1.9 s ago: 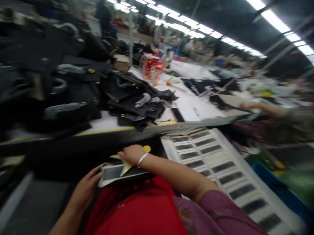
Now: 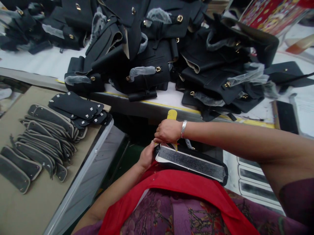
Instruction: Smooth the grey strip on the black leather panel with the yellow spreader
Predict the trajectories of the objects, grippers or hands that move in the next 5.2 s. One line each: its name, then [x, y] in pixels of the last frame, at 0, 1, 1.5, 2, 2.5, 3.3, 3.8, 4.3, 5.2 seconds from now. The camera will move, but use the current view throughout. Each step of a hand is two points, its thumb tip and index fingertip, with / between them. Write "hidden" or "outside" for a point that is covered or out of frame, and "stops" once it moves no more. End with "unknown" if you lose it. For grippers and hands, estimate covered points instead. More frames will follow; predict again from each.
yellow plastic spreader: [172, 129] [174, 134] [180, 139] [188, 144] [185, 143] [179, 130] [192, 145] [193, 146] [213, 173]

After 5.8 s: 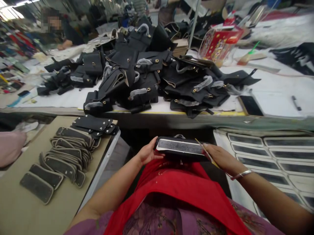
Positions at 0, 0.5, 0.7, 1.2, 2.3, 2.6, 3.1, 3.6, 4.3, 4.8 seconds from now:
yellow plastic spreader: [210, 157] [193, 166] [180, 165] [164, 160] [161, 154] [163, 151] [164, 157] [183, 156] [218, 154] [229, 123]
black leather bag panel with grey strip: [181, 148] [184, 146] [183, 147] [182, 146] [186, 143] [187, 144] [187, 147] [187, 148] [184, 148] [187, 147]
left hand: [156, 138]/[159, 136] [152, 135]/[161, 135] [151, 135]/[161, 135] [148, 135]/[159, 135] [158, 129]/[164, 134] [160, 129]/[165, 137] [173, 136]/[170, 131] [175, 135]/[171, 131] [157, 141]/[159, 138] [197, 161]/[195, 138]
right hand: [204, 142]/[203, 154] [191, 166]/[187, 163] [179, 163]/[177, 165] [161, 154]/[162, 158] [162, 149]/[159, 155] [165, 146]/[162, 153] [164, 151]/[163, 156] unknown

